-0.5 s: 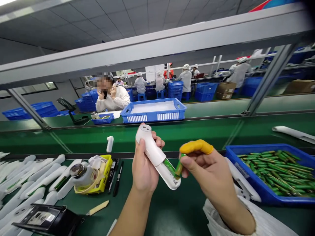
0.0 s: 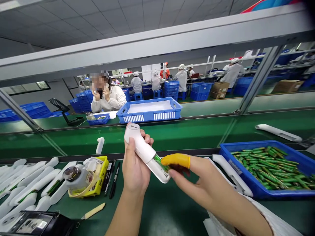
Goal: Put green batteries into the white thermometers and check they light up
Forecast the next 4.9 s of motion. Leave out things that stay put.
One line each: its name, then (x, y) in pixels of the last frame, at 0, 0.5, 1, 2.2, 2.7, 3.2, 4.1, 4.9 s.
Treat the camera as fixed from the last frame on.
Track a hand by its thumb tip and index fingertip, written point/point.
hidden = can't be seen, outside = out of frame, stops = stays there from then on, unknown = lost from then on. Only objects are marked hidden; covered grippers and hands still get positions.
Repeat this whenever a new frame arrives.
white thermometer: (146, 153) (148, 151) (159, 145) (166, 139) (148, 143) (98, 142) stops
white thermometer: (279, 132) (279, 132) (279, 132) (279, 132) (279, 132) (279, 132) (202, 128) (142, 143)
green battery: (160, 163) (167, 159) hidden hidden hidden hidden hidden hidden
green battery: (171, 168) (167, 161) hidden hidden hidden hidden hidden hidden
left hand: (131, 136)/(136, 128) (137, 137)/(127, 126) (160, 143)/(152, 124) (153, 139)/(153, 139) (147, 149)/(143, 142) unknown
right hand: (171, 170)/(164, 167) (161, 172)/(158, 152) (174, 150)/(170, 143) (165, 150)/(170, 160) (178, 144)/(175, 146) (248, 169)/(252, 166) (215, 138)/(218, 135) (158, 147)/(164, 153)

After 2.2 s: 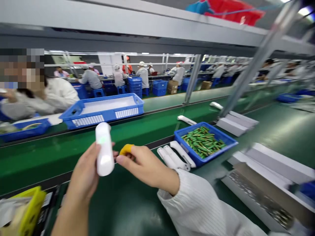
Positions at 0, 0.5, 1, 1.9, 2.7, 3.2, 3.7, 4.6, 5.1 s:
white thermometer: (104, 149) (91, 155) outside stops
white thermometer: (187, 120) (187, 120) (187, 120) (157, 124) (78, 158) (86, 163) (99, 163) (98, 161) (101, 157)
green battery: hidden hidden hidden hidden hidden (133, 160) (109, 175) (102, 179) (106, 173)
green battery: hidden hidden hidden hidden hidden (131, 175) (124, 174) (128, 161) (115, 172)
left hand: (104, 146)/(109, 144) (108, 155)/(102, 149) unknown
right hand: (116, 157)/(126, 165) (137, 143)/(135, 145) (192, 147)/(194, 144) (170, 127)/(172, 125) (107, 156)/(118, 159) (119, 154)/(119, 157) (106, 175)/(109, 177) (119, 156)/(118, 164) (109, 167)/(113, 163)

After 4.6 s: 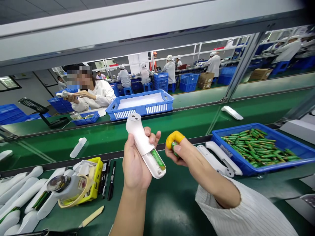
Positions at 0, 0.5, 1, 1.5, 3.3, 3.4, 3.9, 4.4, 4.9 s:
white thermometer: (145, 146) (149, 143) (152, 140) hidden (143, 139) (142, 138) (134, 138) (126, 139) (89, 145)
white thermometer: (232, 113) (232, 113) (232, 113) (232, 113) (232, 113) (232, 113) (232, 113) (232, 113) (163, 121)
green battery: (176, 149) (170, 155) (169, 145) hidden hidden hidden hidden hidden hidden
left hand: (131, 132)/(144, 132) (134, 132)/(144, 127) (138, 133)/(140, 124) (148, 136)/(154, 124) (144, 141)/(136, 138) (143, 141)/(136, 138) unknown
right hand: (168, 143)/(165, 150) (166, 150)/(165, 148) (160, 155)/(158, 141) (164, 145)/(158, 145) (220, 140)/(223, 139) (220, 140)/(222, 139) (221, 138)/(224, 138) (213, 124)/(208, 124) (172, 128)/(175, 126)

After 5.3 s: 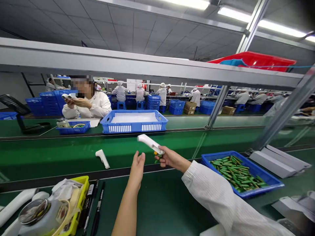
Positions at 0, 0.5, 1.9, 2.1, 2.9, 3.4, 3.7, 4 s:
white thermometer: (151, 144) (160, 162) (163, 165) (172, 166) (165, 161) (168, 169) (165, 165) (162, 163)
green battery: (159, 155) (186, 175) (178, 180) (187, 182) hidden hidden hidden hidden
left hand: (144, 152)/(143, 151) (153, 150)/(150, 143) (159, 154)/(161, 145) (171, 158)/(163, 144) (171, 162)/(170, 147) (181, 180)/(179, 155) (182, 174)/(172, 144) (174, 165)/(167, 142)
right hand: (158, 146)/(154, 154) (187, 168)/(179, 165) (192, 174)/(189, 170) (184, 177)/(187, 174) (182, 170)/(175, 167) (186, 176)/(182, 190) (189, 173)/(179, 184) (211, 149)/(210, 153)

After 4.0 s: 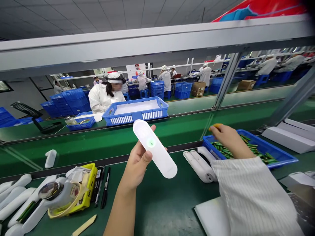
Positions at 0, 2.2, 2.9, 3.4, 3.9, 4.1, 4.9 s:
white thermometer: (154, 147) (137, 148) (131, 143) stops
white thermometer: hidden hidden hidden hidden (153, 149) (138, 153) (131, 158)
green battery: hidden hidden hidden hidden (188, 126) (172, 145) (145, 165)
green battery: hidden hidden hidden hidden (192, 122) (178, 139) (156, 150)
left hand: (151, 149)/(152, 127) (146, 152)/(144, 142) (164, 155)/(163, 145) unknown
right hand: (210, 130)/(210, 134) (214, 133)/(228, 137) (191, 136)/(192, 134) unknown

